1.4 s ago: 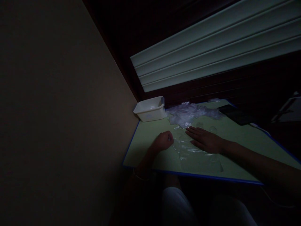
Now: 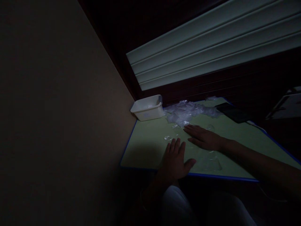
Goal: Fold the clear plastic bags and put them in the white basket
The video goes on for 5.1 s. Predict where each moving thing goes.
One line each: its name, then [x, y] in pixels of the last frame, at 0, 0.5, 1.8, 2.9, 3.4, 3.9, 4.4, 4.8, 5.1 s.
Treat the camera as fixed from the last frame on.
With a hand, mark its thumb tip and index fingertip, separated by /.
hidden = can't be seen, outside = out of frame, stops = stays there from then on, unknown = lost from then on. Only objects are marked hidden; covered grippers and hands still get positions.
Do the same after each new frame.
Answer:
clear plastic glove-shaped bag: [193, 149] [193, 148] hidden [194, 141] stops
left hand: [196, 161]/[186, 143] [204, 167]/[191, 142] unknown
right hand: [191, 140]/[183, 129] [196, 134]/[192, 124] unknown

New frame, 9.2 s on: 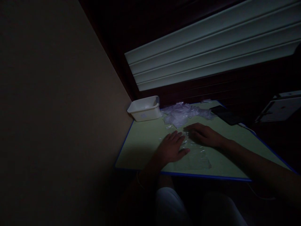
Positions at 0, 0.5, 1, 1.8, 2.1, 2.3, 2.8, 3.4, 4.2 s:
left hand: [189, 151]/[185, 137] [189, 151]/[185, 138] [188, 151]/[184, 138] [169, 130]/[168, 130] [170, 128]/[170, 129] [172, 129]/[173, 130] [174, 140]/[177, 133] [179, 151]/[182, 142] [162, 141]/[163, 142]
right hand: [192, 134]/[185, 131] [192, 137]/[186, 134] [193, 137]/[187, 135] [190, 143]/[183, 139] [190, 143]/[183, 139] [190, 144]/[183, 139] [190, 143]/[183, 139] stops

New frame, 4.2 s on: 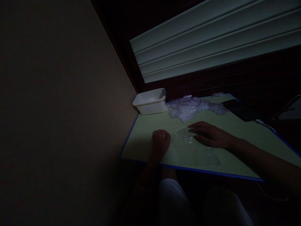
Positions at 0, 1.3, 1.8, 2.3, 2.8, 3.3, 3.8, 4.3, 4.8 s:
left hand: [167, 135]/[168, 136] [178, 129]/[177, 132] [180, 129]/[180, 131] [182, 131]/[183, 132] [184, 131]/[186, 133] [175, 141]/[176, 139] [173, 142]/[174, 142] [178, 132]/[177, 132] [179, 130]/[179, 131]

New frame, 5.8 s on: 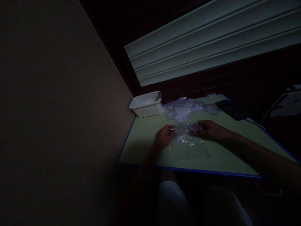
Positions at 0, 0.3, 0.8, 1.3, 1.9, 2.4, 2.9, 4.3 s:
clear plastic glove-shaped bag: [188, 140] [189, 140] [189, 142] [189, 147] [189, 146] [187, 148] [189, 149] [190, 153]
left hand: [176, 133]/[174, 128] [176, 133]/[175, 129] [180, 140]/[176, 137] [179, 143]/[182, 135] [178, 140]/[179, 137] [170, 150]/[176, 140] [189, 165]/[186, 148] [194, 166]/[184, 144]
right hand: [193, 132]/[192, 131] [194, 136]/[196, 135] [196, 137]/[197, 136] [199, 141]/[196, 140] [203, 143]/[196, 141] [203, 152]/[193, 142] [199, 155]/[188, 152] [195, 148]/[183, 135]

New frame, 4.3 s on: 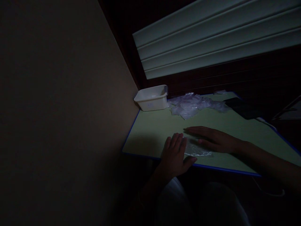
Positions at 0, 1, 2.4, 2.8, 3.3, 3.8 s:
clear plastic glove-shaped bag: [194, 148] [192, 139] [189, 138] stops
left hand: [196, 161]/[187, 139] [193, 150]/[182, 132] [186, 148]/[177, 131] unknown
right hand: [199, 144]/[188, 131] [200, 135]/[194, 119] [197, 138]/[192, 127] [192, 129]/[193, 129] [189, 130]/[193, 129] [186, 127]/[186, 129]

